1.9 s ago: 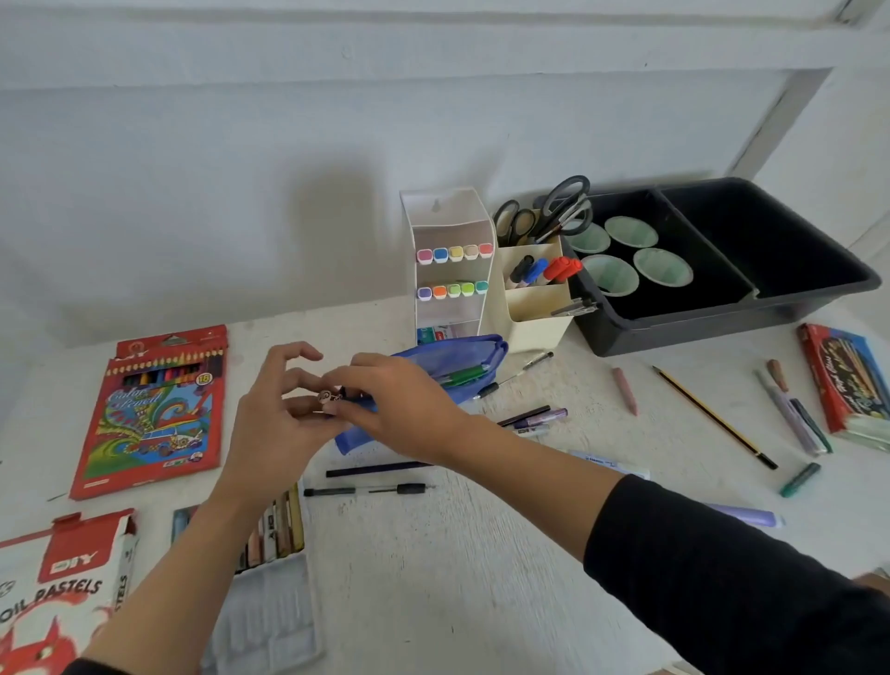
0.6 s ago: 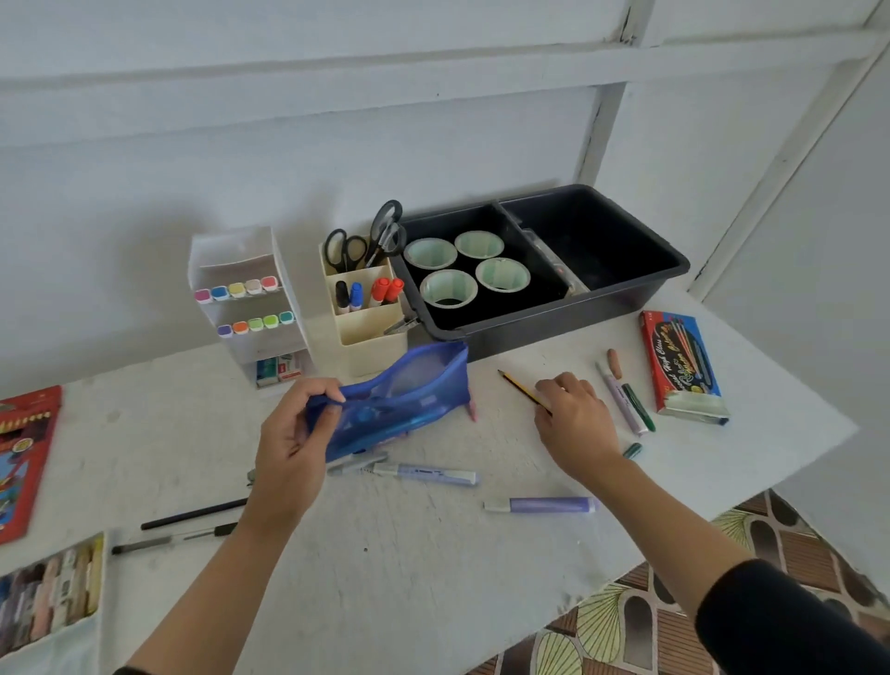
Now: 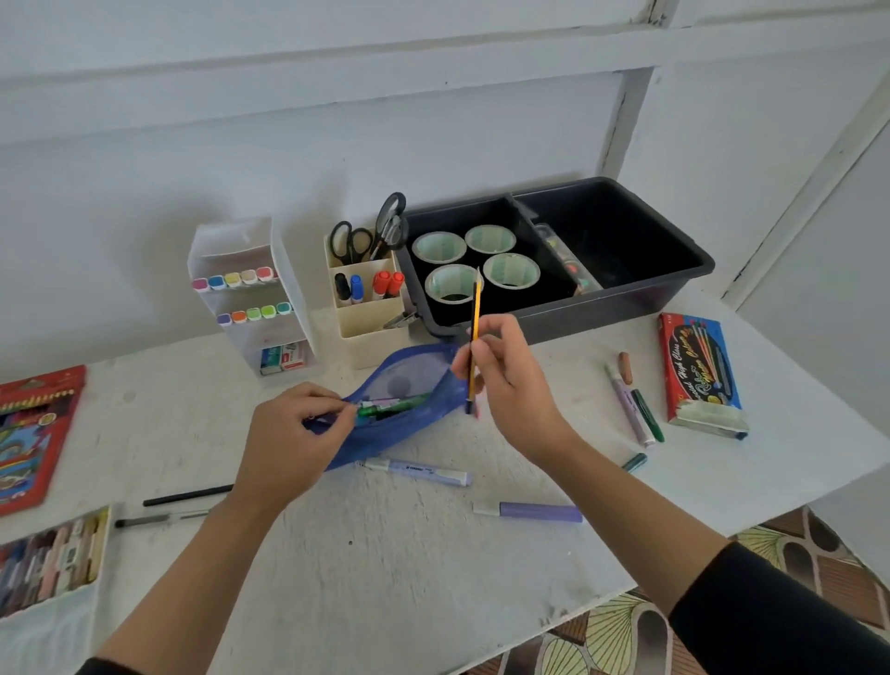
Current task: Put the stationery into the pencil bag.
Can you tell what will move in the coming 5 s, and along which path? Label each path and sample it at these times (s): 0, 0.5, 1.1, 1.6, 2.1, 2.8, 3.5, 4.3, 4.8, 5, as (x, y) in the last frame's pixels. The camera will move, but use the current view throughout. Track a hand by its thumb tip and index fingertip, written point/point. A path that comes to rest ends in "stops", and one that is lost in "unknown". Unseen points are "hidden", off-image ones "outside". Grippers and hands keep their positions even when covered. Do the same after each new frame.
blue mesh pencil bag: (394, 405) (370, 423) (402, 401) (388, 405) (320, 381) (125, 402) (178, 415) (181, 412) (163, 418) (163, 418)
yellow and black pencil: (474, 342) (372, 404) (428, 399) hidden hidden hidden hidden hidden hidden hidden
left hand: (353, 408)/(357, 399) (327, 412)/(341, 384) (315, 461)/(321, 425) (319, 399)/(321, 378) (210, 376)/(225, 361) outside (99, 465)/(113, 435) (152, 435)/(162, 389) (266, 444)/(287, 442) (373, 448)/(390, 447)
right hand: (482, 343)/(471, 341) (396, 392)/(375, 395) (302, 434)/(292, 418) (321, 374)/(318, 373) (413, 342)/(410, 341) (206, 357)/(201, 362) (233, 412)/(233, 406) (243, 426)/(241, 395) (313, 405)/(306, 399) (427, 398)/(418, 392)

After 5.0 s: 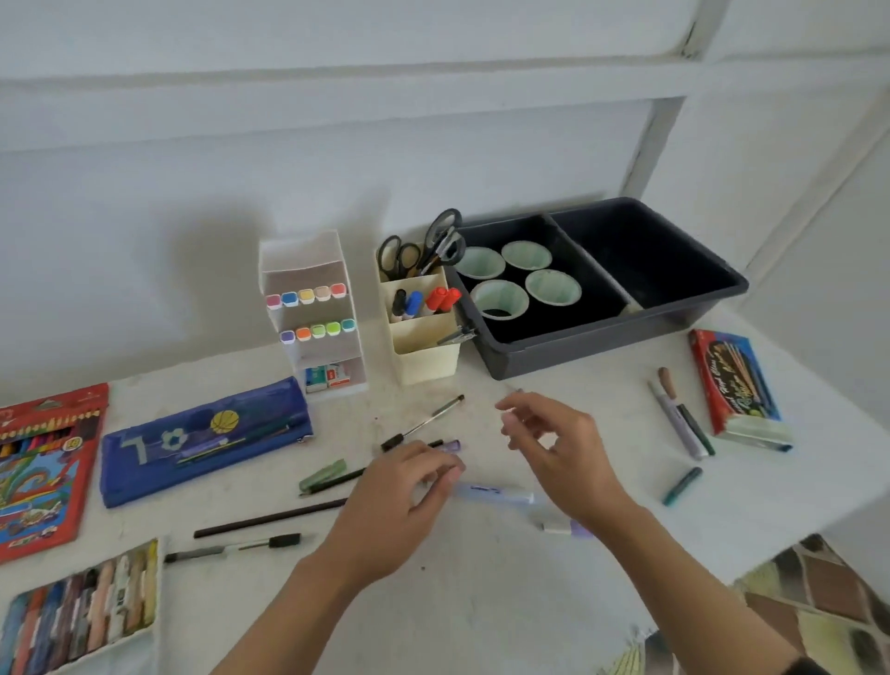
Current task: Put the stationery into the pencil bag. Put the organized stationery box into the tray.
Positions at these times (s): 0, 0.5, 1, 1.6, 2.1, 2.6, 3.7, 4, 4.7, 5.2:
purple marker: (576, 529) (646, 525) (598, 457) (331, 469) (263, 439) (273, 379) (302, 372) (298, 367) (301, 367) (306, 373)
pale pink marker: (677, 420) (677, 420) (640, 407) (460, 415) (352, 379) (335, 364) (322, 366) stops
left hand: (456, 470)/(469, 469) (643, 540)/(619, 520) (577, 474)/(564, 464) (339, 457)/(334, 474) (280, 429)/(291, 414) (290, 377)/(289, 356) (298, 374)/(303, 357) (299, 369)/(269, 343) (306, 363)/(296, 343) (296, 352)/(290, 343)
right hand: (507, 418)/(498, 411) (679, 423)/(673, 407) (637, 404)/(632, 397) (459, 413)/(446, 407) (353, 386)/(346, 363) (325, 368)/(318, 354) (314, 381)/(308, 352) (315, 372)/(307, 351) (319, 366)/(305, 351) (367, 405)/(374, 411)

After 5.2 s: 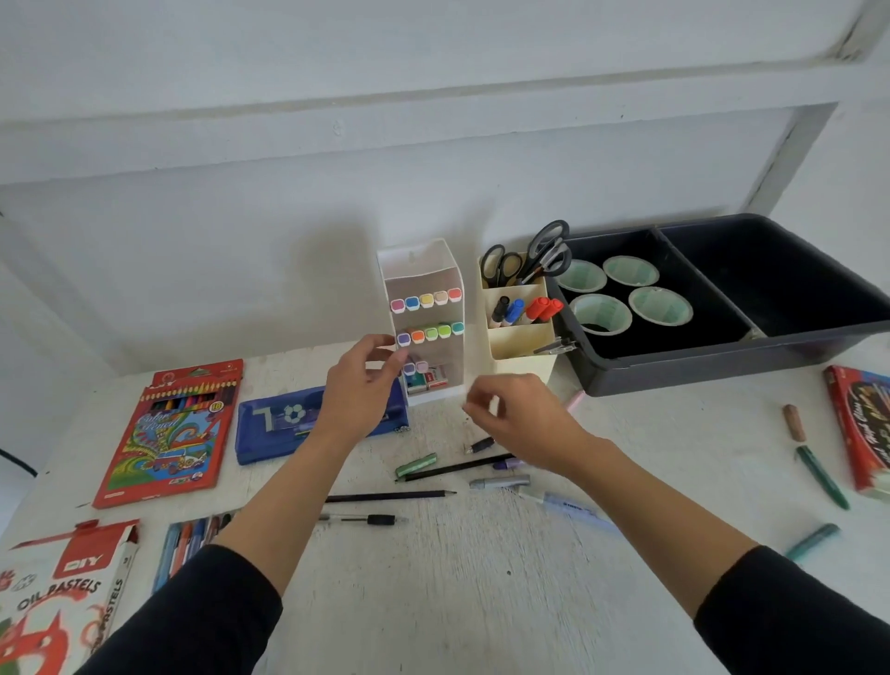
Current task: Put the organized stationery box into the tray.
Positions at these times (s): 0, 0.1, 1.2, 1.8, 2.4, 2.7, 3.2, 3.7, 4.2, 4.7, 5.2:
light blue marker: (567, 507) (567, 507) (452, 374) (450, 379) (434, 371) (431, 366) stops
left hand: (403, 348)/(397, 339) (401, 348)/(396, 338) (417, 347)/(396, 313) (406, 345)/(393, 319) (404, 346)/(393, 319) (413, 358)/(397, 329) (415, 361)/(396, 326) (415, 363)/(396, 328) (402, 379)/(404, 352) (456, 492)/(470, 476) (495, 499)/(502, 492)
right hand: (464, 405)/(469, 412) (492, 449)/(509, 458) (447, 367)/(439, 358) (440, 389)/(430, 365) (425, 378)/(409, 350) (431, 363)/(414, 350) (433, 368)/(413, 353) (431, 365)/(412, 351) (436, 375)/(423, 355) (523, 470)/(512, 463) (545, 475)/(527, 465)

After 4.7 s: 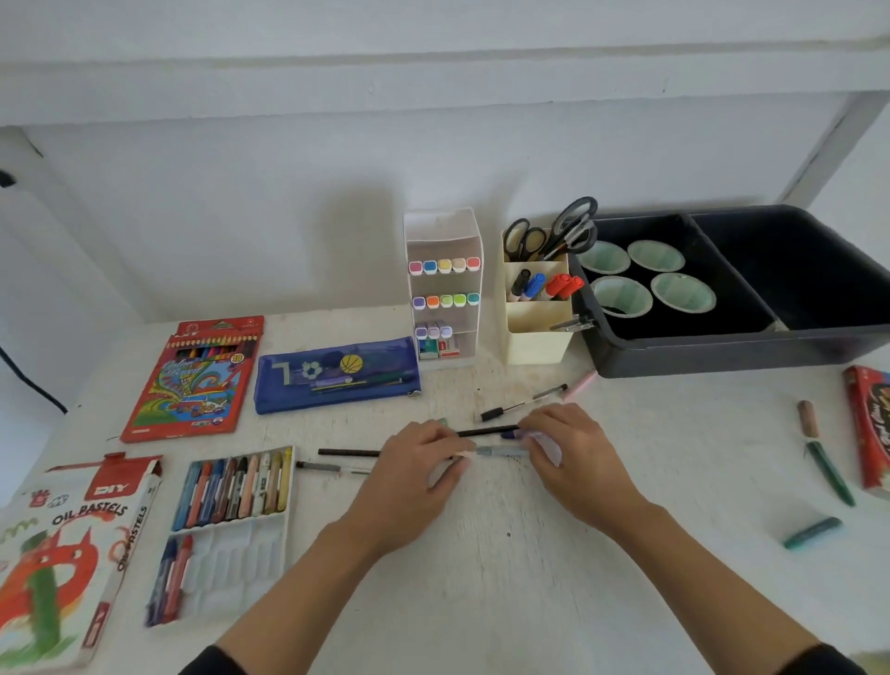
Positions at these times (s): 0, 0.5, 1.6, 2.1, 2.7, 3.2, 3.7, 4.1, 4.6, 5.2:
grey oil pastel: (501, 451) (516, 463) (177, 546) (198, 576) (202, 583) (215, 565) (267, 546) stops
purple oil pastel: (523, 434) (532, 435) (224, 545) (204, 581) (204, 573) (218, 569) (264, 537) (270, 540) (278, 545) (288, 550)
left hand: (464, 456)/(478, 442) (500, 467)/(508, 460) (173, 544)/(156, 549) (186, 584)/(184, 551) (183, 580)/(200, 555) (191, 583)/(208, 549) (242, 540)/(257, 503) (317, 506)/(322, 506) (428, 438)/(435, 410) (439, 422)/(437, 411)
right hand: (530, 442)/(519, 434) (551, 448)/(533, 438) (225, 557)/(206, 540) (184, 586)/(192, 550) (190, 593)/(200, 568) (200, 590)/(207, 565) (273, 542)/(261, 526) (342, 511)/(328, 502) (548, 435)/(547, 418) (591, 410)/(577, 409)

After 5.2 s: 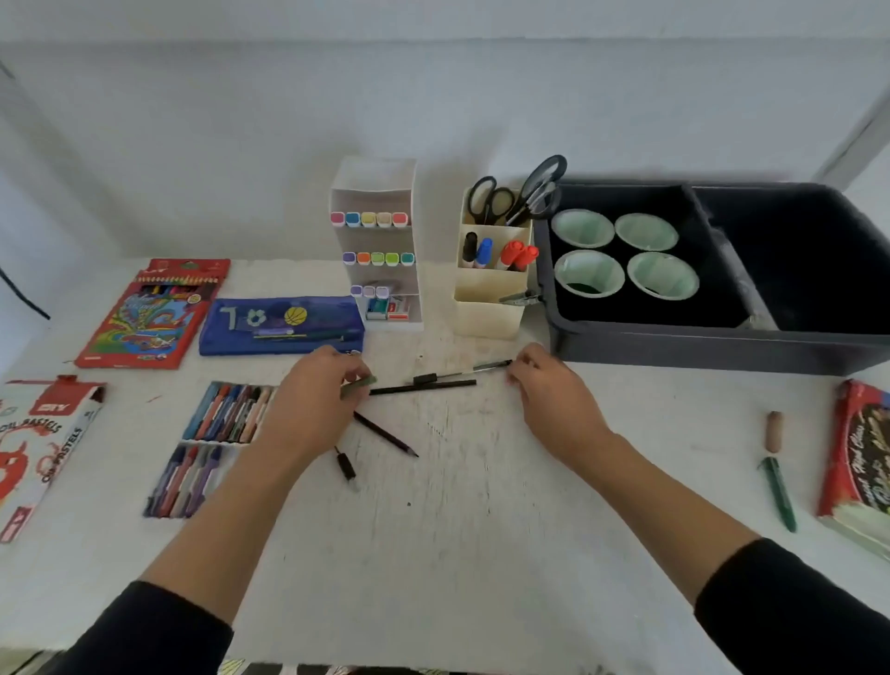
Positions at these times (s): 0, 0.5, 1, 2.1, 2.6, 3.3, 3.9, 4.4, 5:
light green oil pastel: (357, 384) (323, 398) (197, 476) (213, 489) (225, 485) (229, 485) (218, 482) stops
pink oil pastel: (516, 373) (461, 392) (266, 462) (231, 490) (233, 486) (239, 483) (231, 482) stops
teal oil pastel: (710, 551) (710, 551) (710, 551) (710, 551) (710, 551) (710, 551) (710, 551) (744, 552) (661, 494)
dark green oil pastel: (779, 494) (779, 494) (779, 494) (779, 494) (779, 494) (779, 494) (779, 494) (774, 476) (691, 436)
left hand: (365, 381)/(368, 370) (336, 378)/(329, 373) (206, 465)/(199, 446) (209, 483)/(214, 455) (205, 490)/(217, 461) (211, 483)/(225, 468) (412, 453)/(414, 458) (734, 547)/(711, 536) (675, 493)/(665, 490)
right hand: (534, 389)/(519, 386) (451, 365)/(451, 366) (265, 443)/(261, 433) (218, 480)/(217, 455) (206, 487)/(215, 476) (209, 481)/(220, 474) (448, 438)/(442, 427) (796, 487)/(796, 481) (708, 441)/(691, 428)

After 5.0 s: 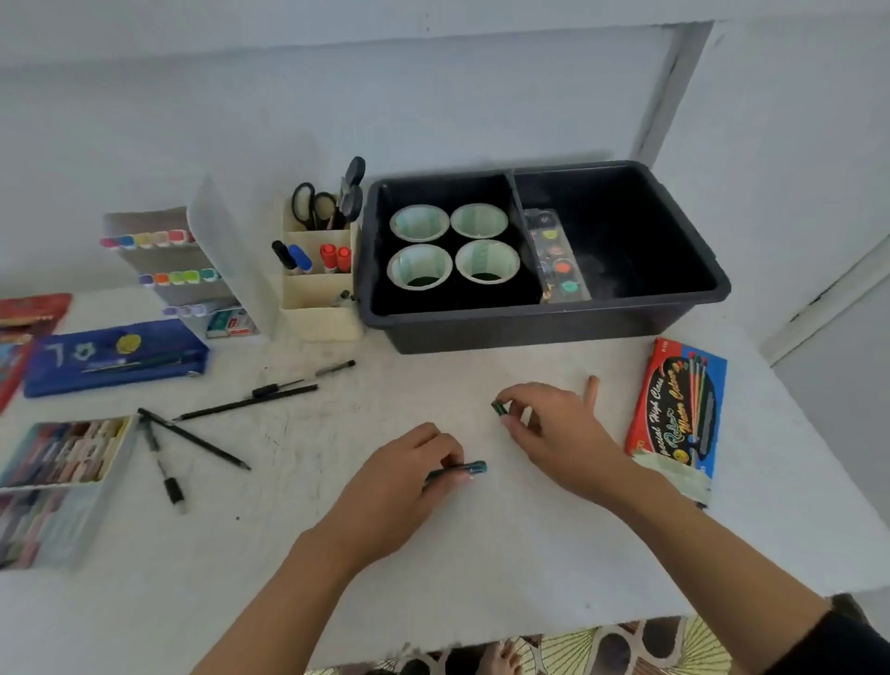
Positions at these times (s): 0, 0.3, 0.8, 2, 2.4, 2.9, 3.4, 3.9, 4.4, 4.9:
teal oil pastel: (459, 470) (227, 460) outside (20, 530) (30, 533) stops
dark green oil pastel: (503, 411) (299, 414) outside (43, 533) stops
short tan oil pastel: (591, 392) (591, 392) (591, 392) (591, 392) (591, 392) (591, 392) (542, 389) (284, 415) (70, 495) (123, 508)
left hand: (468, 468)/(464, 467) (259, 465)/(270, 452) (1, 552)/(23, 523) outside/(46, 529) (19, 519)/(46, 505) (290, 439)/(317, 403) (374, 432)/(395, 409) (154, 469)/(172, 450) outside/(37, 489) (37, 525)/(74, 475)
right hand: (504, 413)/(496, 403) (329, 416)/(320, 409) (46, 537)/(41, 517) (31, 547)/(51, 550) (43, 503)/(37, 492) (455, 425)/(466, 404) (549, 400)/(534, 386) (271, 423)/(270, 411) (64, 498)/(53, 495) (128, 508)/(87, 525)

